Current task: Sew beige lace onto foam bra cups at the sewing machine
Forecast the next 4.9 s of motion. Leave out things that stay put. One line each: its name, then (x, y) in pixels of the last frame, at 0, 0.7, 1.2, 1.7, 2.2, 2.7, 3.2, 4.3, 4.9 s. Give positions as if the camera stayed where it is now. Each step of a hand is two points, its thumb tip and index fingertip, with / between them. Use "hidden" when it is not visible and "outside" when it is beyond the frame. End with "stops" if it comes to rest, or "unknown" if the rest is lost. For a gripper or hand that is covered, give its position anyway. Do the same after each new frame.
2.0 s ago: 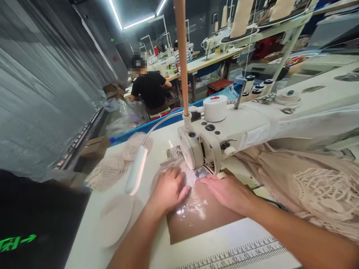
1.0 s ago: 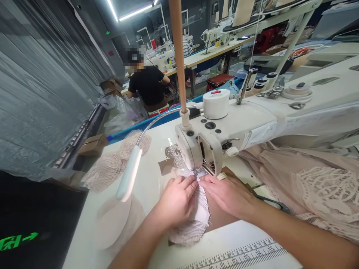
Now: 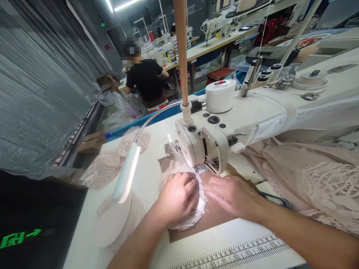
foam bra cup with beige lace: (183, 197) (185, 198) (183, 190) (180, 185) (178, 182) stops
left hand: (198, 194)/(200, 182) (200, 198)/(201, 179) (195, 188)/(201, 178) (194, 185)/(200, 175) (191, 182)/(195, 170) (200, 198)/(202, 183) (198, 194)/(201, 180) (197, 187)/(197, 174) (197, 189)/(195, 189)
right hand: (209, 189)/(210, 197) (213, 185)/(200, 180) (211, 183)/(201, 180) (212, 183)/(200, 182) (213, 183)/(197, 176) (210, 182)/(199, 179) (211, 183)/(199, 180) (214, 183)/(199, 176) (212, 182)/(203, 185)

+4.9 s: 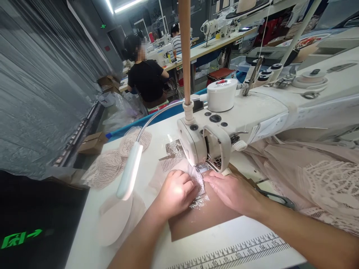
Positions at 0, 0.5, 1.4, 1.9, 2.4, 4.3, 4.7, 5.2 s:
foam bra cup with beige lace: (179, 182) (178, 181) (177, 181) (177, 180) (176, 179) (169, 164) (156, 171) (156, 171)
foam bra cup with beige lace: (118, 218) (118, 218) (118, 218) (118, 218) (118, 218) (118, 218) (140, 214) (168, 208)
left hand: (198, 188)/(196, 188) (196, 186)/(194, 190) (202, 193)/(202, 190) (200, 188)/(202, 178) (200, 191)/(202, 181) (172, 171)/(169, 160) unknown
right hand: (213, 181)/(204, 184) (214, 183)/(206, 187) (210, 185)/(203, 188) (213, 187)/(205, 187) (214, 179)/(201, 173) unknown

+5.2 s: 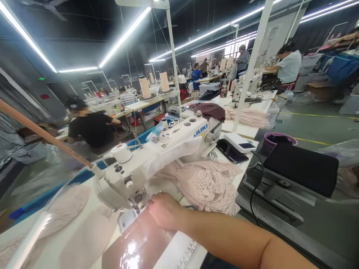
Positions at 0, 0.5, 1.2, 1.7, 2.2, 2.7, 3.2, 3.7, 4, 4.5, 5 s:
foam bra cup with beige lace: outside (142, 257) outside (146, 262) (147, 265) (141, 264) (135, 260) (133, 260) (129, 259) (128, 261) (127, 262)
right hand: (159, 214)/(156, 212) (146, 258)/(158, 250) (146, 237)/(152, 241) (141, 231)/(142, 236) (148, 224)/(143, 224) (147, 220)/(141, 219) (146, 214)/(142, 221) (147, 219)/(147, 229) (147, 215)/(141, 222) (144, 218)/(142, 227) (148, 224)/(145, 232)

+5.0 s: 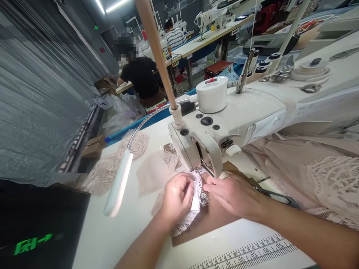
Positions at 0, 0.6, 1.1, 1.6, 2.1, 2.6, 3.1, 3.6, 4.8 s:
left hand: (192, 184)/(195, 187) (194, 185)/(198, 188) (198, 187)/(203, 183) (203, 192)/(207, 181) (202, 191)/(202, 182) (178, 183)/(178, 172) (185, 189)/(184, 184) (186, 186)/(189, 180) (193, 191)/(199, 179)
right hand: (213, 188)/(208, 193) (210, 190)/(203, 194) (210, 192)/(212, 200) (212, 192)/(210, 199) (211, 187)/(205, 190) (210, 202)/(209, 207) (210, 207)/(208, 210) (208, 206)/(207, 209) (214, 183)/(201, 179)

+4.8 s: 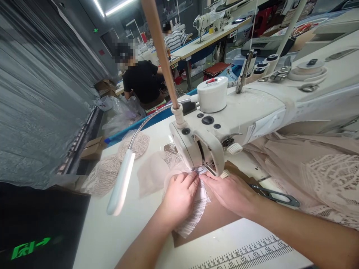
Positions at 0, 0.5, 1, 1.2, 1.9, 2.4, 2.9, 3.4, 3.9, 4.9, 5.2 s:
foam bra cup with beige lace: (186, 200) (185, 195) (182, 190) (182, 190) (180, 187) (179, 184) (179, 184) (178, 184) (177, 180) (173, 175) (183, 191)
left hand: (194, 191)/(200, 178) (191, 186)/(200, 178) (192, 186)/(195, 174) (195, 190)/(199, 178) (197, 192)/(200, 179) (199, 191)/(201, 179) (200, 194)/(200, 179) (199, 191)/(202, 180) (197, 187)/(201, 179) (190, 180)/(193, 176) (196, 197)/(193, 186)
right hand: (215, 182)/(202, 178) (215, 182)/(202, 181) (215, 181)/(201, 179) (214, 183)/(202, 184) (216, 184)/(204, 183) (216, 190)/(207, 193) (216, 184)/(204, 183) (219, 194)/(211, 197) (218, 188)/(207, 189) (214, 180)/(201, 179) (214, 180)/(207, 184)

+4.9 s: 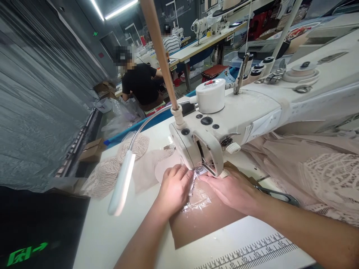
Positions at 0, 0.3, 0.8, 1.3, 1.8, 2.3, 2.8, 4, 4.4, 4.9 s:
foam bra cup with beige lace: (173, 176) (183, 192) (183, 191) (180, 190) (179, 193) (179, 194) (182, 193) (178, 183) (177, 182) (173, 175)
left hand: (189, 181)/(193, 176) (196, 197)/(193, 187) (192, 209)/(198, 209) (189, 187)/(185, 198) (185, 183)/(181, 192) (187, 185)/(183, 194) (200, 210)/(200, 201) (196, 189)/(200, 178) (192, 189)/(201, 179) (184, 181)/(191, 170)
right hand: (214, 181)/(201, 180) (213, 180)/(207, 185) (212, 181)/(202, 182) (206, 188)/(199, 189) (207, 184)/(199, 184) (206, 184)/(197, 180) (213, 201)/(220, 211) (210, 189)/(206, 193) (210, 191)/(206, 194) (204, 190)/(196, 181)

